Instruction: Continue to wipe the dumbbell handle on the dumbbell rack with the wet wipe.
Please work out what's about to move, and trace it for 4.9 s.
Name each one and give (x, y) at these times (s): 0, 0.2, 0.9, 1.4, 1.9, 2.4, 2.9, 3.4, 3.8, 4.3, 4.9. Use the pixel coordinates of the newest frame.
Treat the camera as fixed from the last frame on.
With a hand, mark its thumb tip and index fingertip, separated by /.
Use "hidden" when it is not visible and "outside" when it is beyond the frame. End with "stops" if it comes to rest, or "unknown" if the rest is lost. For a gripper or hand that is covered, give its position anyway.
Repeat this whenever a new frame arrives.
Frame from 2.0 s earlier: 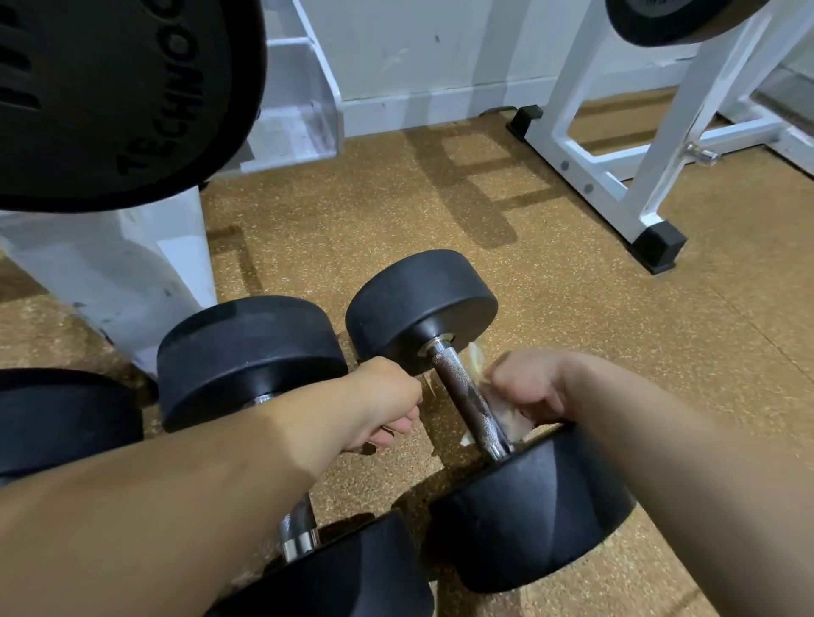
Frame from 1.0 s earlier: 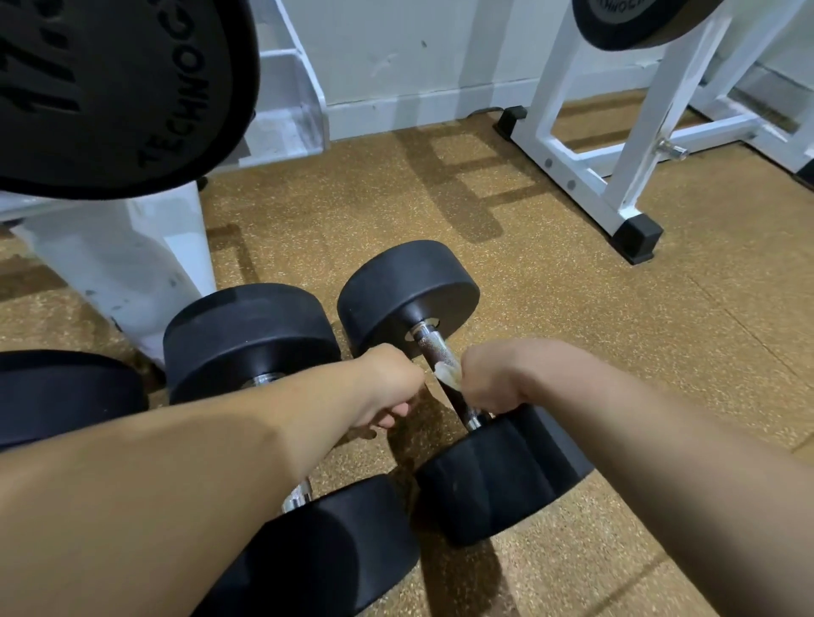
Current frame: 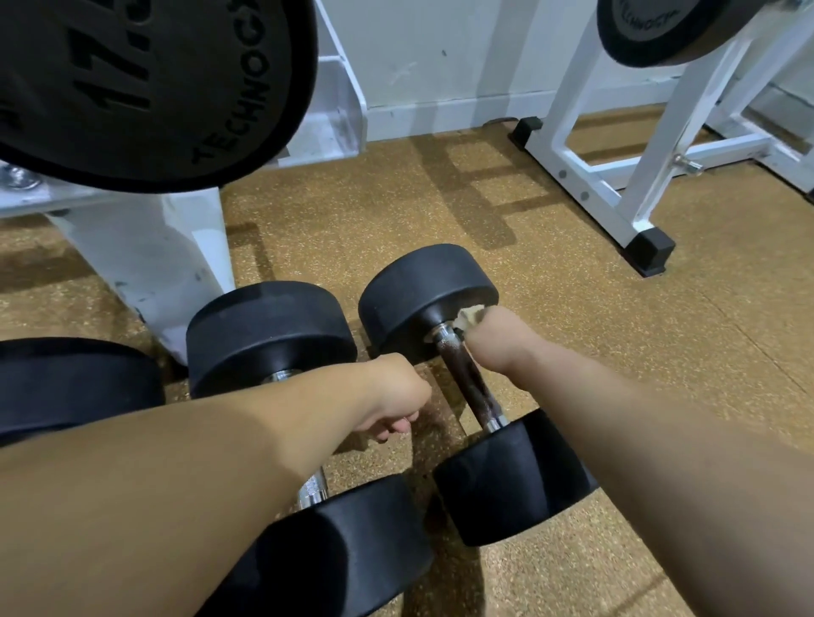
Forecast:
crumpled yellowish-white wet wipe: (468, 319) (456, 333) (302, 357) (226, 417) (239, 456) (294, 423) (289, 382) (312, 449) (307, 448) (304, 452) (305, 440)
left hand: (416, 395)/(423, 409) (403, 397)/(410, 407) (276, 424)/(301, 383) (182, 421)/(215, 413) (249, 400)/(245, 412) (295, 413)/(272, 415) (291, 370)/(284, 385) (298, 375)/(306, 397) (311, 432)/(322, 448) (334, 482)/(340, 470) (324, 440)/(327, 452)
right hand: (474, 340)/(470, 345) (470, 358)/(462, 364) (299, 344)/(278, 362) (263, 388)/(259, 415) (295, 378)/(307, 392) (305, 392)/(309, 403) (315, 380)/(315, 395) (317, 366)/(308, 395) (316, 375)/(309, 409) (315, 376)/(313, 417) (325, 377)/(317, 421)

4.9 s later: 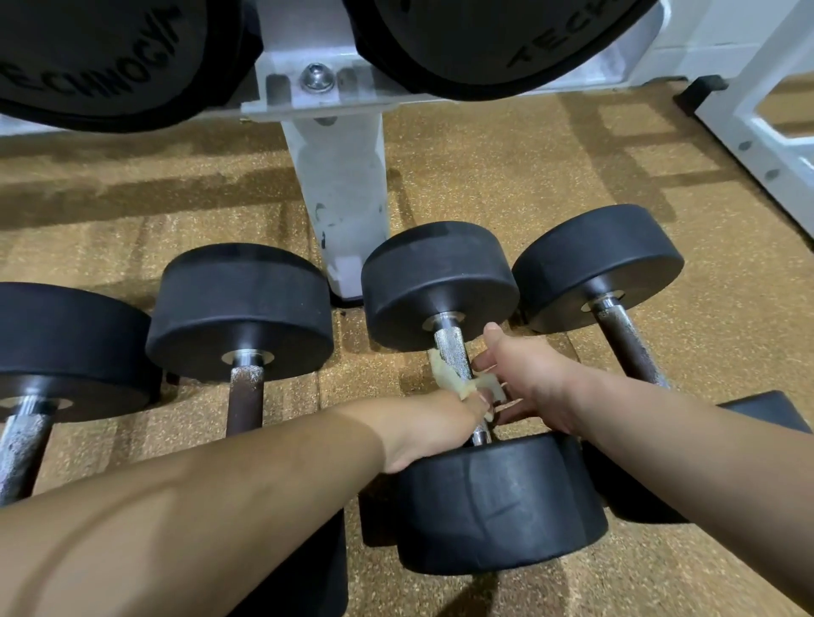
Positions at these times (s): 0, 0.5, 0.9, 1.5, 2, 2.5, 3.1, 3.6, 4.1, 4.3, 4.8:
crumpled yellowish-white wet wipe: (460, 382) (450, 357) (442, 328) (433, 335) (466, 370) (467, 325) (471, 397) (464, 390) (451, 353) (447, 349) (438, 341)
left hand: (488, 384)/(474, 398) (488, 365)/(482, 377) (468, 321)/(458, 343) (435, 356)/(462, 358) (499, 348)/(502, 401) (427, 363)/(429, 377) (432, 368)/(437, 389) (427, 385)/(430, 399) (411, 411)/(429, 407) (421, 413)/(433, 413) (401, 405)/(413, 393)
right hand: (489, 325)/(472, 367) (493, 314)/(470, 362) (486, 312)/(470, 347) (490, 323)/(482, 337) (473, 338)/(454, 349) (462, 347)/(464, 334) (476, 402)/(477, 400) (470, 396)/(464, 408) (462, 375)/(462, 385) (469, 423)/(475, 430) (458, 362)/(456, 366)

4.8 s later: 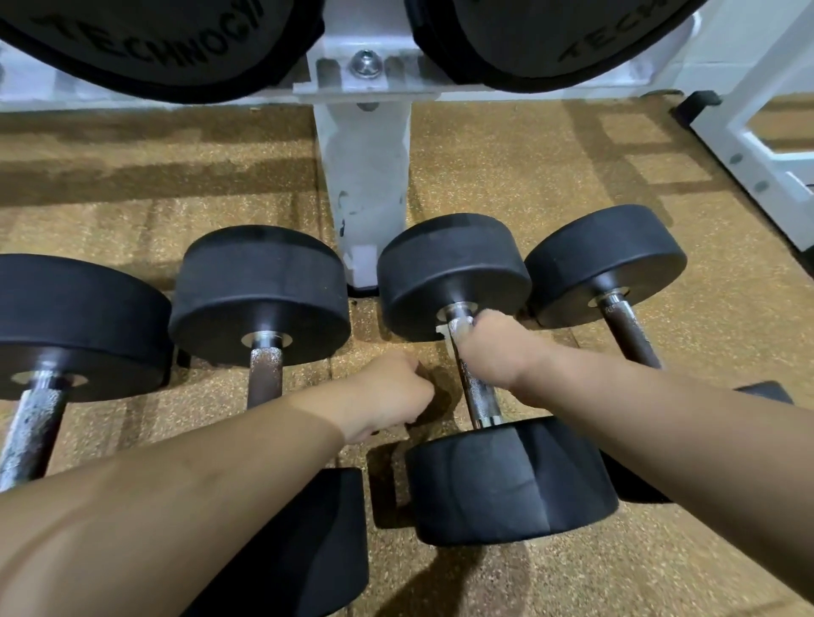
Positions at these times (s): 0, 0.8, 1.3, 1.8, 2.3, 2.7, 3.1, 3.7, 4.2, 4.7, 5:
crumpled yellowish-white wet wipe: (455, 329) (346, 363) (226, 353) (242, 352) (282, 337) (283, 325) (276, 329) (280, 359) (230, 403) (262, 400) (258, 392)
left hand: (418, 391)/(427, 381) (364, 372)/(362, 357) (216, 361)/(213, 353) (220, 375)/(214, 379) (214, 359)/(223, 332) (227, 359)/(232, 329) (194, 324)/(202, 288) (241, 321)/(248, 282) (213, 390)/(227, 382) (273, 352)/(248, 373) (268, 356)/(243, 368)
right hand: (476, 349)/(471, 354) (349, 348)/(351, 362) (254, 346)/(231, 336) (262, 341)/(237, 337) (308, 291)/(292, 301) (330, 264)/(311, 279) (336, 272)/(330, 295) (219, 322)/(249, 335) (224, 369)/(223, 388) (264, 388)/(277, 401) (260, 388)/(270, 401)

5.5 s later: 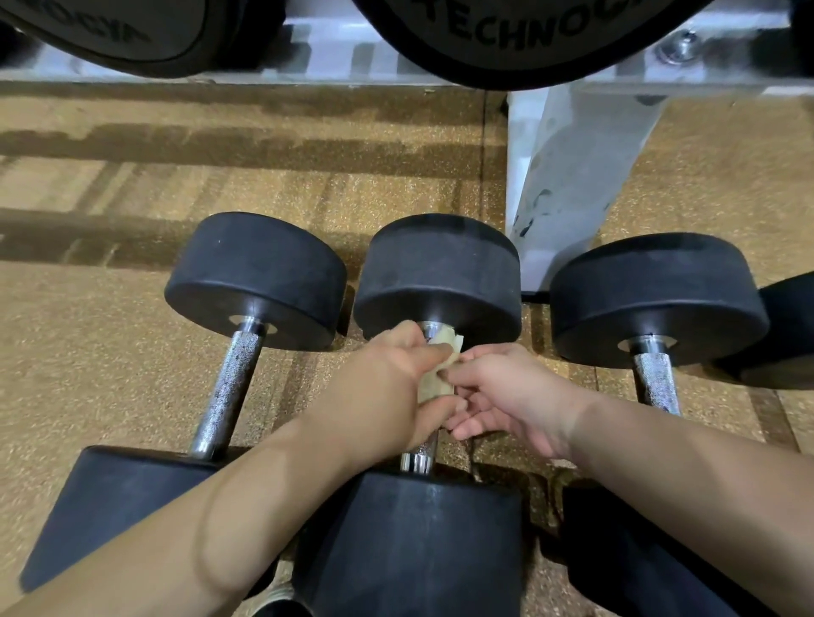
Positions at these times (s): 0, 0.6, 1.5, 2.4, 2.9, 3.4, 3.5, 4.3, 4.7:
crumpled yellowish-white wet wipe: (438, 366) (443, 367) (435, 383) (429, 405) (444, 365) (422, 438) (419, 444) (440, 371) (389, 439)
left hand: (455, 398)/(450, 363) (436, 375)/(458, 362) (435, 400)/(455, 389) (422, 400)/(439, 410) (437, 349)/(447, 351) (422, 443)/(441, 447) (417, 455)/(437, 460) (431, 363)/(451, 364) (388, 416)/(402, 425)
right hand: (444, 381)/(439, 387) (469, 364)/(458, 382) (464, 385)/(453, 413) (449, 389)/(437, 414) (456, 385)/(444, 410) (457, 396)/(445, 414) (457, 395)/(445, 413) (465, 396)/(453, 414) (454, 390)/(443, 412)

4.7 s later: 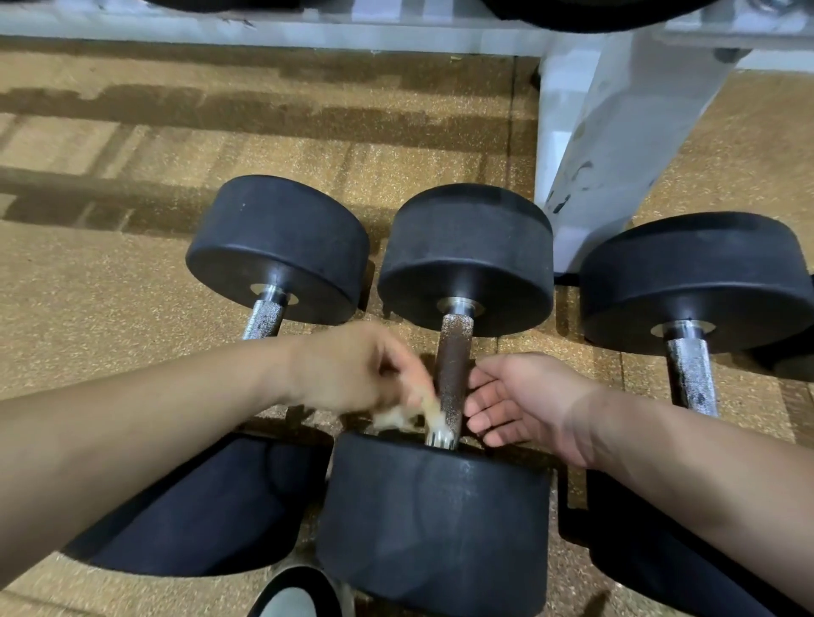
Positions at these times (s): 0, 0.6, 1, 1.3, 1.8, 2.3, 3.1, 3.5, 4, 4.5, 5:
crumpled yellowish-white wet wipe: (413, 415) (455, 391) (471, 384) (432, 351) (451, 388) (469, 422) (199, 346) (277, 337) (284, 301) (271, 306) (252, 388)
left hand: (413, 392)/(428, 401) (423, 406)/(444, 385) (430, 398)/(461, 383) (410, 352)/(438, 360) (482, 388)/(480, 373) (466, 402)/(480, 416) (191, 327)/(196, 330) (216, 294)/(220, 301) (225, 332)/(230, 329) (231, 338)/(235, 335) (228, 337)/(236, 340)
right hand: (479, 368)/(467, 390) (484, 350)/(483, 361) (492, 361)/(479, 376) (502, 359)/(481, 384) (523, 356)/(503, 373) (534, 359)/(511, 371) (246, 347)/(263, 323) (277, 333)/(285, 329) (264, 323)/(261, 318) (268, 325)/(263, 317) (263, 399)/(244, 405)

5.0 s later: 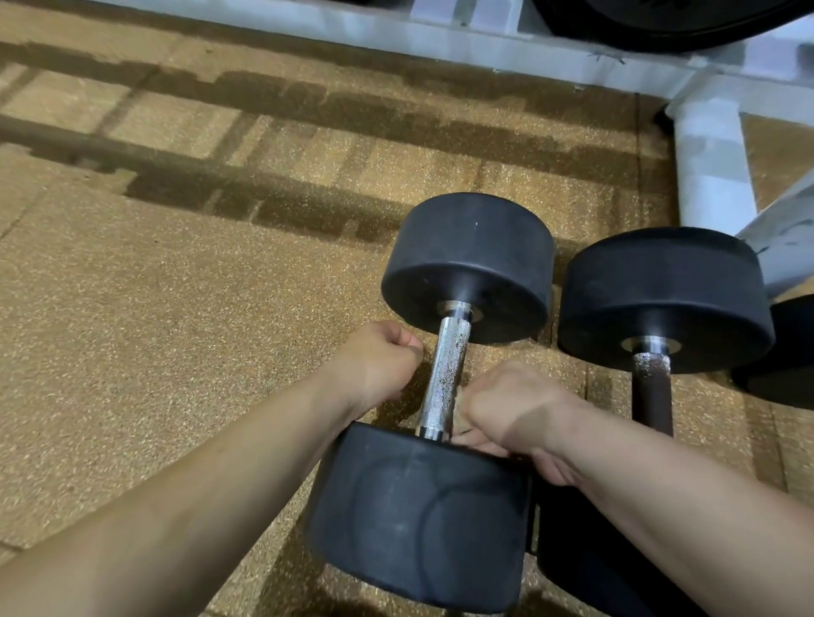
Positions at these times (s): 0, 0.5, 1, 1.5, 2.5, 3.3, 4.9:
crumpled yellowish-white wet wipe: (462, 410) (470, 389) (443, 350) (423, 304) (475, 387) (445, 421) hidden
left hand: (411, 351)/(422, 355) (410, 351)/(420, 356) (431, 289)/(445, 338) (410, 295)/(407, 313) (459, 379)/(465, 379) (429, 411)/(435, 410) (482, 367)/(479, 361)
right hand: (473, 422)/(458, 427) (475, 399)/(449, 388) (446, 325)/(428, 339) (477, 317)/(475, 339) (473, 353)/(456, 362) (468, 353)/(448, 369) (531, 348)/(494, 363)

